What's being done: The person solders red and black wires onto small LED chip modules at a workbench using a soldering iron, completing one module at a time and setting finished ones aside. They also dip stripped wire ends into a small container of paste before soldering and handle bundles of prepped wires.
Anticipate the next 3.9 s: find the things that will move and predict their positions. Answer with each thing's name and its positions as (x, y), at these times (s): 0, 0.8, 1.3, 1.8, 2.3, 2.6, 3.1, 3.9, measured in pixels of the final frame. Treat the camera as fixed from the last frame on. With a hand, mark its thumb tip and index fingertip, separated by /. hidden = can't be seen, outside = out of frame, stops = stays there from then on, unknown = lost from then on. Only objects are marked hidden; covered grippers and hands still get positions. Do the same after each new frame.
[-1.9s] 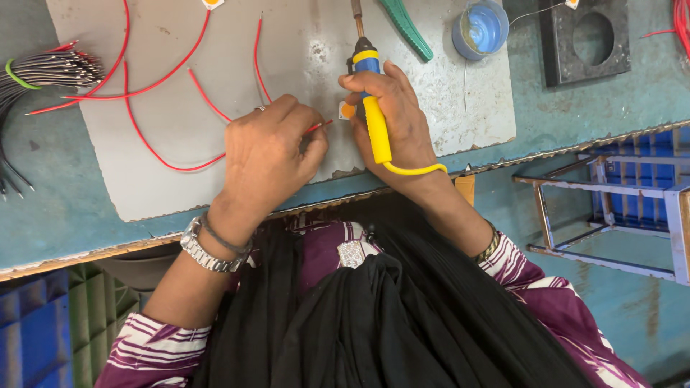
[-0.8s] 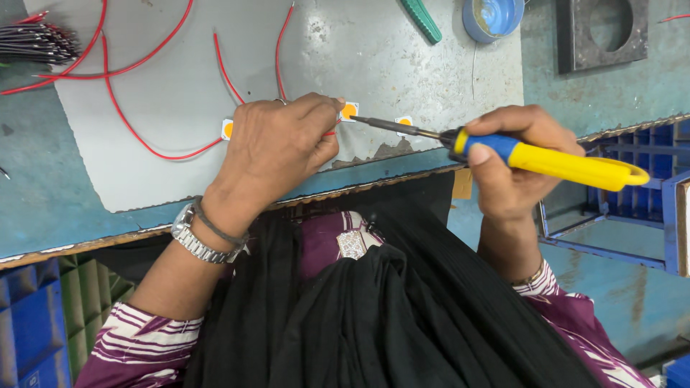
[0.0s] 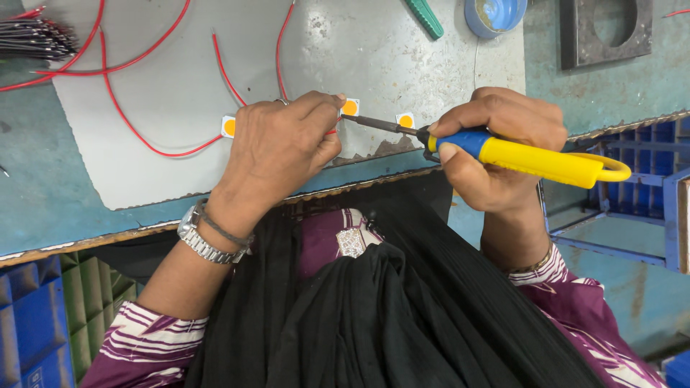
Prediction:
yellow and blue soldering iron: (470, 144) (469, 148) (477, 154) (516, 133) (468, 110) (447, 111) (430, 116) (448, 137)
short red wire: (279, 71) (280, 73) (280, 73) (278, 71) (290, 63) stops
short red wire: (233, 91) (234, 90) (234, 90) (232, 88) (201, 98) (196, 98) (287, 114) (297, 115)
left hand: (327, 125)/(335, 106) (326, 123)/(333, 108) (326, 125)/(334, 110) (327, 123)/(323, 115) (306, 95)/(311, 82) (298, 88)/(298, 72) (364, 145)/(365, 138) (373, 148)/(375, 142)
right hand: (446, 144)/(446, 124) (442, 144)/(446, 126) (442, 148)/(446, 132) (489, 134)/(500, 100) (428, 134)/(449, 112) (408, 136)/(434, 112) (405, 138)/(421, 115) (422, 144)/(444, 118)

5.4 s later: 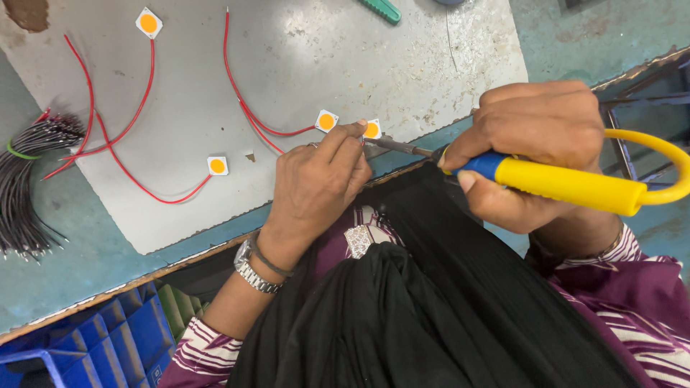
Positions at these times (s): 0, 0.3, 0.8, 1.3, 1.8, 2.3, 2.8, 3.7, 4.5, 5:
yellow and blue soldering iron: (491, 167) (506, 163) (488, 162) (495, 159) (481, 165) (495, 160) (583, 136) (616, 82) (612, 73) (594, 77)
square yellow and white LED chip: (327, 122) (327, 122) (327, 122) (327, 122) (327, 122) (327, 122) (327, 122) (316, 97) (186, 127) (212, 109)
square yellow and white LED chip: (372, 129) (372, 129) (372, 129) (372, 129) (372, 129) (372, 129) (371, 133) (312, 98) (175, 125) (190, 99)
LED chip with red wire: (149, 23) (149, 23) (149, 23) (149, 23) (149, 23) (149, 23) (149, 23) (149, 23) (189, 77) (189, 79)
LED chip with red wire: (218, 166) (218, 166) (218, 166) (218, 166) (218, 166) (218, 166) (218, 166) hidden (223, 158) (217, 123)
short red wire: (241, 103) (241, 103) (241, 103) (241, 103) (241, 103) (241, 103) (241, 103) (181, 72) (70, 105) hidden
short red wire: (270, 143) (270, 143) (271, 144) (270, 142) (271, 143) (271, 143) (268, 146) (196, 58) (86, 94) hidden
left hand: (356, 151)/(359, 133) (356, 149)/(355, 141) (358, 150)/(356, 143) (358, 149)/(356, 140) (359, 148)/(357, 139) (358, 148)/(355, 143) (366, 159)/(360, 151) (275, 115)/(260, 115) (184, 167)/(163, 142) (209, 147)/(212, 160)
right hand: (466, 170)/(460, 154) (475, 164)/(471, 147) (466, 169)/(457, 151) (469, 165)/(462, 147) (466, 171)/(456, 157) (470, 168)/(461, 147) (563, 132)/(561, 108) (643, 103)/(627, 97) (643, 88)/(630, 65) (613, 94)/(600, 75)

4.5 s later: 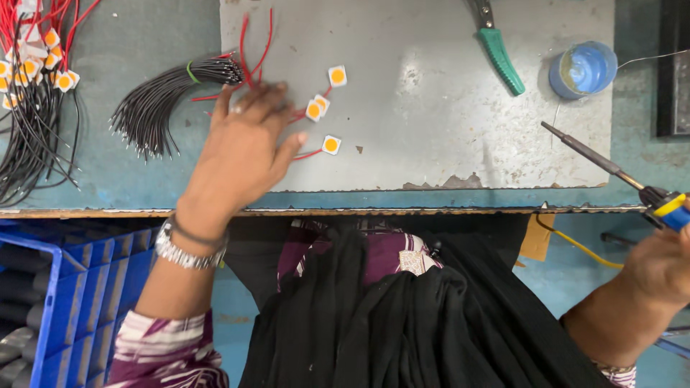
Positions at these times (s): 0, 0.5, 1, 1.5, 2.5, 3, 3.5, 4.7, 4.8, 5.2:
yellow and blue soldering iron: (668, 210) (663, 202) (675, 228) (664, 212) outside hidden hidden hidden hidden hidden
banded bundle of black and red wires: (179, 78) (179, 78) (179, 78) (179, 78) (257, 137) (309, 176) (335, 193) stops
square yellow and white LED chip: (315, 110) (334, 106) hidden hidden hidden hidden hidden hidden hidden hidden
square yellow and white LED chip: (321, 103) (338, 89) hidden hidden hidden hidden hidden hidden hidden hidden
LED chip with red wire: (331, 144) (333, 117) hidden hidden hidden hidden hidden hidden hidden hidden
left hand: (298, 139)/(291, 113) (316, 133)/(313, 144) (347, 109)/(356, 100) (384, 96)/(386, 91) (170, 62)/(148, 34) (287, 146)/(307, 137) (317, 160)/(342, 147) (327, 181)/(343, 158) stops
right hand: outside/(687, 209) (679, 221)/(667, 203) (682, 230)/(678, 214) (674, 228)/(663, 213) outside outside (371, 164)/(369, 157) (343, 167)/(345, 170) (344, 167)/(345, 169) (351, 164)/(351, 168)

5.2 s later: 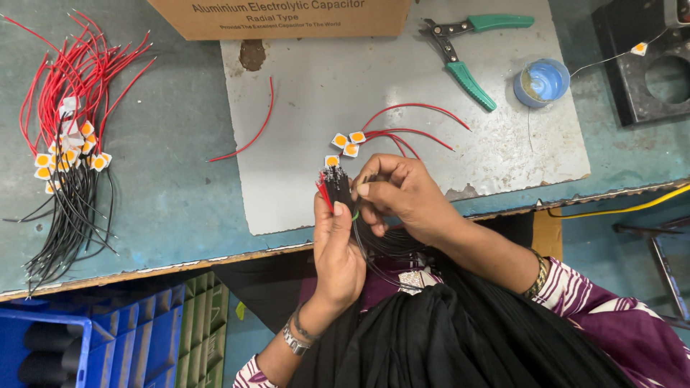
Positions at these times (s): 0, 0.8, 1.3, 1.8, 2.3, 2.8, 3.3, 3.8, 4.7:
banded bundle of black and red wires: (351, 218) (354, 247) (354, 240) (351, 242) (348, 240) (348, 240) (345, 237) (349, 240) (350, 241)
left hand: (339, 206)/(351, 184) (347, 239)/(360, 224) (345, 229)/(357, 212) (341, 231)/(358, 215) (337, 228)/(358, 213) (334, 226)/(360, 217) (350, 230)/(356, 216) (356, 232)/(364, 228) (355, 239)/(361, 232)
right hand: (362, 189)/(363, 192) (374, 230)/(370, 206) (366, 225)/(360, 197) (365, 230)/(349, 200) (364, 232)/(346, 198) (362, 231)/(346, 203) (366, 230)/(375, 213) (371, 224)/(373, 213) (382, 219)/(373, 215)

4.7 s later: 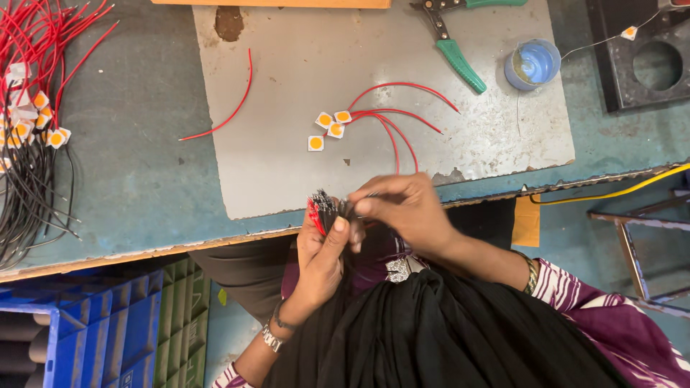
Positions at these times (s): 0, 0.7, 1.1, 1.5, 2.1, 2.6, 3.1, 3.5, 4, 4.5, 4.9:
small blue paste cup: (532, 65) (532, 65) (532, 65) (532, 65) (532, 65) (532, 65) (446, 167) (429, 182) (432, 183) (430, 187) (428, 191)
banded bundle of black and red wires: (334, 226) (157, 166) (178, 194) stops
small bunch of black wires: (358, 202) (482, 163) (426, 204) (375, 196) (371, 190) (325, 222) (380, 216) stops
left hand: (340, 224)/(346, 217) (180, 174)/(138, 143) (418, 216)/(425, 199) (378, 205)/(383, 192) (371, 208)/(372, 197) (337, 212)/(332, 203) (387, 213)/(381, 216) (395, 213)/(384, 225) (393, 213)/(389, 213) (398, 216)/(386, 228) (397, 215)/(381, 233)
right hand: (368, 204)/(358, 200) (509, 160)/(499, 150) (437, 202)/(437, 188) (386, 182)/(388, 142) (378, 192)/(372, 158) (499, 110)/(605, 19) (431, 190)/(510, 141) (417, 199)/(499, 176) (418, 199)/(501, 177) (418, 201)/(500, 182) (417, 201)/(500, 192)

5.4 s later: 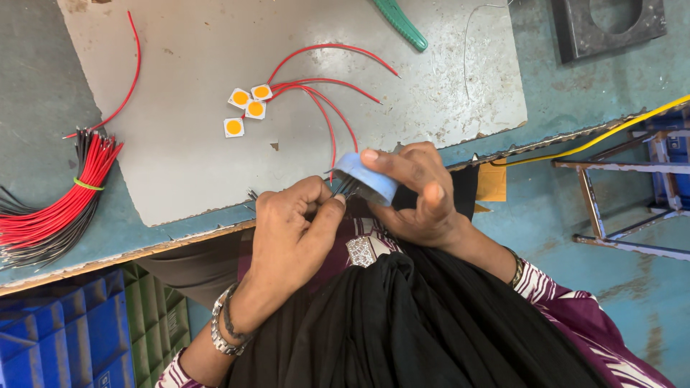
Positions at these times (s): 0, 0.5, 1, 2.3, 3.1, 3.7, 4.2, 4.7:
small blue paste cup: (364, 179) (393, 152) (380, 158) (382, 157) (377, 174) (406, 157) (396, 151) (390, 158)
small bunch of black wires: (327, 203) (325, 200) (315, 201) (299, 199) (289, 188) (291, 182) (310, 205) (317, 204)
left hand: (338, 198)/(322, 219) (332, 199)/(320, 217) (329, 196)/(312, 213) (318, 200)/(305, 205) (306, 190)/(308, 201) (312, 188)/(309, 199) (334, 202)/(330, 205) (342, 201)/(335, 204)
right hand: (363, 177)/(439, 183) (383, 165)/(483, 142) (372, 173)/(470, 145) (373, 180)/(474, 121) (372, 197)/(474, 135) (395, 180)/(511, 123) (386, 182)/(491, 96) (382, 190)/(476, 96)

